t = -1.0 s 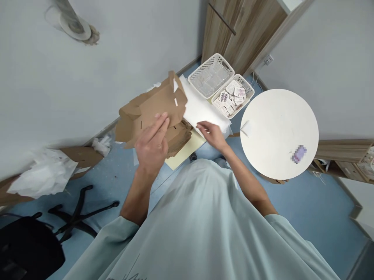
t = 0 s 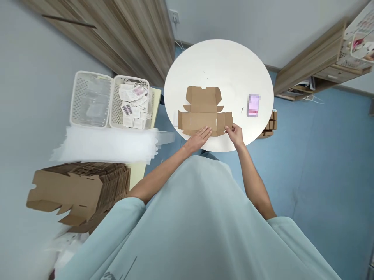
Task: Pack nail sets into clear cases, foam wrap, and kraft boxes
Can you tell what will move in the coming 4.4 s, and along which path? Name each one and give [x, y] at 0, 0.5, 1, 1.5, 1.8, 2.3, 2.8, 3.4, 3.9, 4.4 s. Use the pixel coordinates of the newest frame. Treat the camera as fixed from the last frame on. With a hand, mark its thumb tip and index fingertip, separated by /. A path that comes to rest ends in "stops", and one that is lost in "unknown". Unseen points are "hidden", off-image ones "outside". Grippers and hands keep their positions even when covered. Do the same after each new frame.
kraft cardboard box: [204, 114] [213, 117] stops
left hand: [203, 138]/[213, 132] [206, 139]/[213, 133] [201, 136]/[204, 136] [198, 133]/[198, 122] [197, 129]/[199, 122] [202, 130]/[200, 128] [201, 129]/[200, 131] stops
right hand: [224, 125]/[227, 129] [230, 130]/[231, 131] [216, 119]/[220, 106] [213, 136]/[219, 118] [214, 134]/[219, 118] [213, 135]/[218, 117] [212, 135]/[217, 118] [230, 133]/[230, 135] [221, 128]/[221, 130] [222, 129]/[222, 131]

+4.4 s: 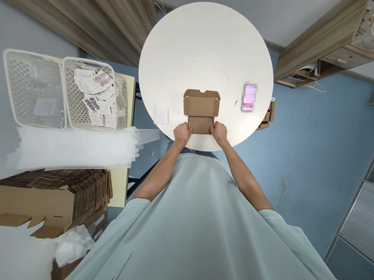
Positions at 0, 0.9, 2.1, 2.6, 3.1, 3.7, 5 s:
kraft cardboard box: [201, 112] [202, 112] [201, 110] [203, 111] [203, 113] [205, 109] [204, 120]
white foam-wrapped case: [161, 114] [163, 114] [203, 122] [206, 123] [212, 118] [212, 118] hidden
left hand: [188, 128]/[188, 129] [165, 119]/[157, 114] [196, 125]/[196, 120] [196, 123]/[196, 123] [193, 100]/[184, 92] [198, 101]/[191, 90] [189, 133]/[193, 124]
right hand: [213, 126]/[212, 129] [220, 124]/[221, 133] [205, 126]/[204, 130] [207, 125]/[207, 129] [216, 105]/[221, 103] [217, 104]/[221, 95] [213, 135]/[212, 129]

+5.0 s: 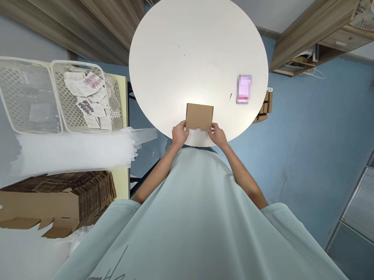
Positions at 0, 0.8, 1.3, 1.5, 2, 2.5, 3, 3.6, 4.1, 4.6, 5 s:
kraft cardboard box: [199, 116] [200, 116] [199, 115] [199, 114] [199, 114] [200, 120] [200, 118] [200, 118] [200, 123] [201, 129] [201, 148]
left hand: [185, 130]/[189, 121] [186, 126]/[188, 120] [186, 125]/[187, 119] [186, 125]/[187, 118] [186, 124]/[187, 116] [187, 121]/[187, 120] [189, 114]/[188, 112] [189, 120]/[188, 115] [192, 128]/[189, 126] [190, 133]/[186, 133] [186, 154]/[184, 149]
right hand: [209, 130]/[208, 124] [211, 128]/[210, 126] [211, 126]/[209, 125] [210, 126]/[208, 125] [210, 125]/[210, 119] [214, 118]/[211, 121] [214, 113]/[212, 112] [214, 118]/[212, 115] [210, 129]/[210, 126] [212, 138]/[215, 135] [212, 160]/[216, 152]

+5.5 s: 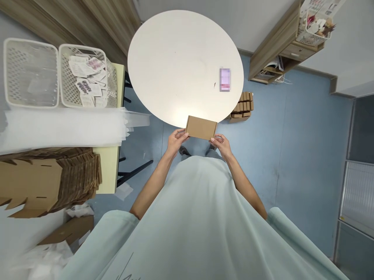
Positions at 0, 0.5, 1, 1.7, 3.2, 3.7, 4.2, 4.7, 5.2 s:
kraft cardboard box: [201, 128] [245, 132] [266, 115] [270, 96] [237, 95] [240, 94] stops
left hand: [189, 133]/[186, 130] [239, 129]/[232, 126] [266, 123]/[254, 123] [266, 94]/[255, 96] [234, 100]/[232, 98] [255, 94]/[254, 94] [278, 85]/[272, 87] [265, 96]/[258, 97] [212, 127]/[211, 122]
right hand: [211, 139]/[215, 136] [259, 133]/[254, 132] [274, 123]/[267, 126] [283, 97]/[278, 101] [243, 95]/[241, 97] [266, 89]/[263, 93] [290, 84]/[284, 87] [283, 88]/[274, 91] [241, 104]/[233, 106]

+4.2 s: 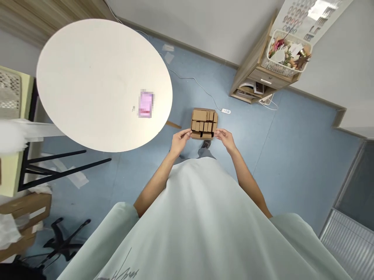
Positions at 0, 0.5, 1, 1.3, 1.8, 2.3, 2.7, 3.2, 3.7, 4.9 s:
left hand: [191, 132]/[192, 130] [141, 152]/[147, 146] [54, 180]/[62, 171] [10, 185]/[21, 176] outside outside outside outside outside outside
right hand: [215, 131]/[215, 130] [170, 145]/[177, 141] [72, 167]/[91, 158] [25, 164]/[48, 157] outside outside outside outside outside outside

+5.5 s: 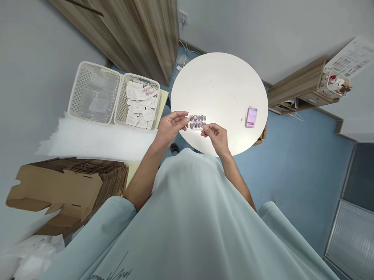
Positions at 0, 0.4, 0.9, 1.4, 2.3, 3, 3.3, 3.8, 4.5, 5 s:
card of purple press-on nails: [198, 122] [194, 125] [195, 122] [196, 123] [194, 124] [195, 124] [196, 125] [201, 128] [200, 123] [192, 129]
left hand: [192, 119]/[189, 115] [193, 124]/[198, 117] [199, 123]/[193, 114] [191, 119]/[186, 118] [198, 125]/[194, 114] [190, 120]/[187, 118] [191, 121]/[190, 120] [197, 129]/[192, 128] [195, 120]/[189, 112] [188, 132]/[188, 127]
right hand: [203, 125]/[203, 129] [197, 127]/[196, 132] [194, 128]/[197, 131] [202, 124]/[204, 127] [193, 131]/[197, 130] [201, 128]/[201, 129] [207, 122]/[202, 128] [207, 123]/[207, 122] [206, 130]/[206, 131] [195, 132]/[196, 133]

